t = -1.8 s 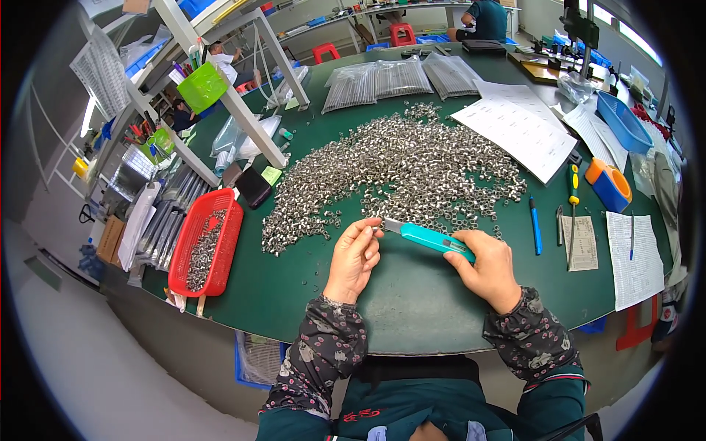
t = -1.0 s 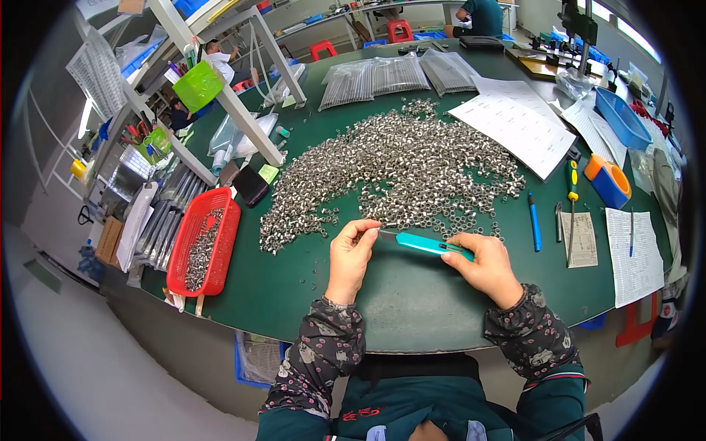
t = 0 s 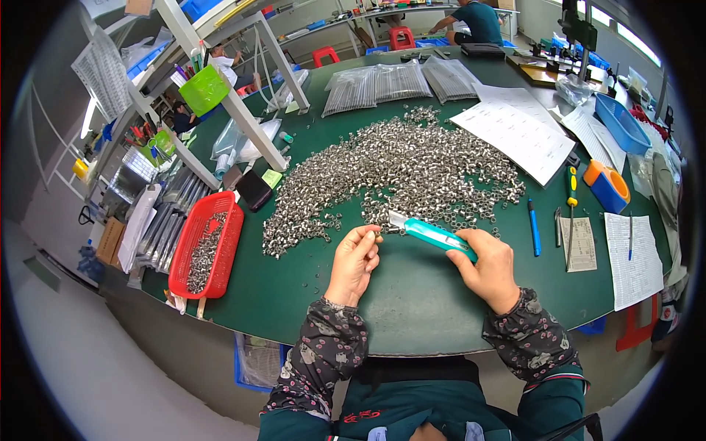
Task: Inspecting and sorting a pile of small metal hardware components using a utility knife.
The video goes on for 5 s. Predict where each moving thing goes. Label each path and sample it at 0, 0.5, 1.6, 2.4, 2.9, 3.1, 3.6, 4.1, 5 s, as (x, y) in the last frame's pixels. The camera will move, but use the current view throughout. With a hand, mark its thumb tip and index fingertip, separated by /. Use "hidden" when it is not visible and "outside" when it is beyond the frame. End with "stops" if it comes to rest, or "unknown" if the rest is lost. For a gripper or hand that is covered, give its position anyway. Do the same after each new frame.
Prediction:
teal utility knife: (435, 235) (432, 236) (452, 207) (444, 216) (427, 247) (428, 247) (427, 250) stops
small metal ring: hidden hidden hidden (423, 238) (377, 229) (378, 229) (380, 237) (380, 237) (379, 247)
left hand: (370, 233)/(376, 229) (369, 232)/(376, 230) (426, 256)/(427, 252) (417, 242)/(416, 239) (366, 227)/(377, 227) (367, 226)/(378, 228) (372, 228)/(379, 236) (371, 227)/(378, 239) (376, 233)/(375, 249)
right hand: (451, 252)/(460, 238) (450, 252)/(459, 237) (467, 229)/(473, 219) (460, 235)/(466, 224) (445, 260)/(449, 250) stops

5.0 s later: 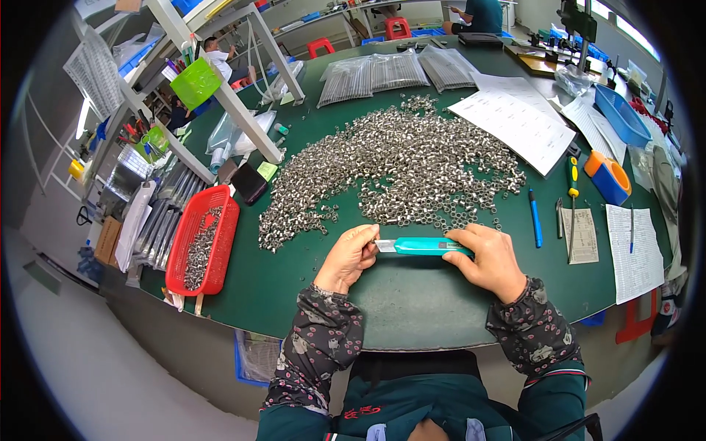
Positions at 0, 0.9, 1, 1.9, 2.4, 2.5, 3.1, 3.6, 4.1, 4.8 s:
teal utility knife: (426, 246) (433, 240) (433, 237) (426, 240) (431, 234) (436, 226) (435, 233) (426, 242) (427, 240) (431, 230)
small metal ring: (377, 239) (386, 249) (382, 236) (377, 227) (379, 227) (376, 223) (376, 220) (379, 228) (376, 224) (376, 221)
left hand: (374, 225)/(374, 242) (384, 237)/(381, 251) (377, 226)/(379, 241) (371, 224)/(375, 223) (370, 223)/(378, 225) (367, 221)/(376, 224) (364, 220)/(374, 214) (370, 223)/(377, 225) (366, 219)/(373, 224) (366, 217)/(374, 218)
right hand: (447, 257)/(452, 239) (464, 243)/(461, 224) (462, 245)/(462, 224) (447, 253)/(451, 238) (454, 247)/(459, 230) (461, 241)/(468, 223) (456, 250)/(462, 230) (448, 258)/(448, 245) (449, 254)/(452, 237) (452, 248)/(458, 229)

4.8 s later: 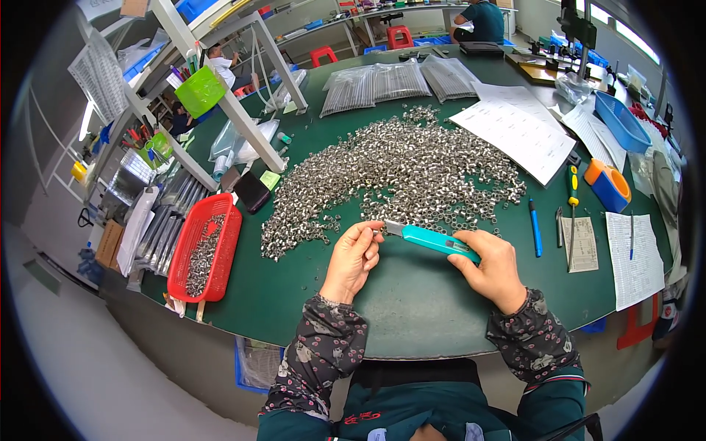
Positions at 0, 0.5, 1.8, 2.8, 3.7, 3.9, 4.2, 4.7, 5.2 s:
teal utility knife: (432, 240) (430, 249) (453, 207) (446, 215) (426, 253) (426, 254) (427, 252) (433, 242) (428, 249)
small metal ring: hidden hidden hidden (415, 243) (377, 240) (377, 243) (376, 242) (375, 236) (377, 235)
left hand: (368, 227)/(377, 227) (371, 232)/(378, 227) (395, 237)/(401, 241) (411, 247)/(410, 245) (369, 234)/(378, 238) (368, 233)/(379, 240) (368, 233)/(378, 243) (369, 232)/(378, 233) (368, 233)/(376, 231)
right hand: (453, 258)/(459, 239) (450, 265)/(451, 248) (468, 232)/(478, 214) (464, 237)/(473, 219) (446, 268)/(447, 252) (446, 268)/(448, 251) (447, 266)/(450, 249) (451, 258)/(455, 239) (448, 265)/(451, 248)

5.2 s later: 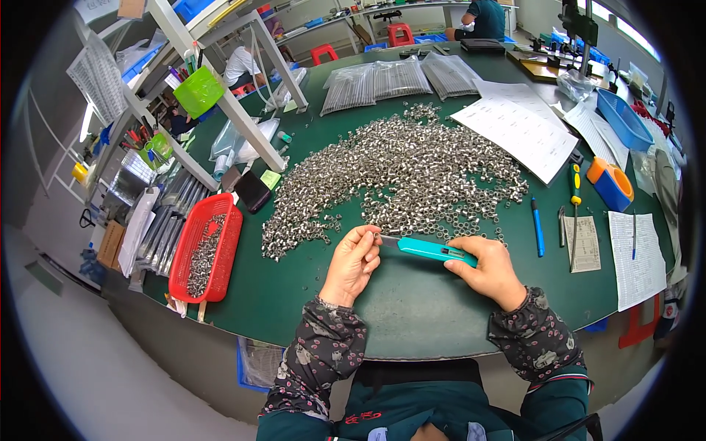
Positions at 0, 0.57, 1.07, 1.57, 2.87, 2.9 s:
small metal ring: (377, 235) (377, 242) (377, 243) (376, 246) (385, 261) (383, 259)
left hand: (368, 232)/(376, 231) (369, 233)/(379, 238) (370, 233)/(378, 241) (370, 231)/(376, 247) (385, 247)/(379, 263) (384, 245)/(379, 261)
right hand: (449, 265)/(452, 248) (447, 268)/(450, 250) (448, 266)/(452, 249) (448, 267)/(452, 250) (465, 259)/(459, 241) (464, 258)/(459, 241)

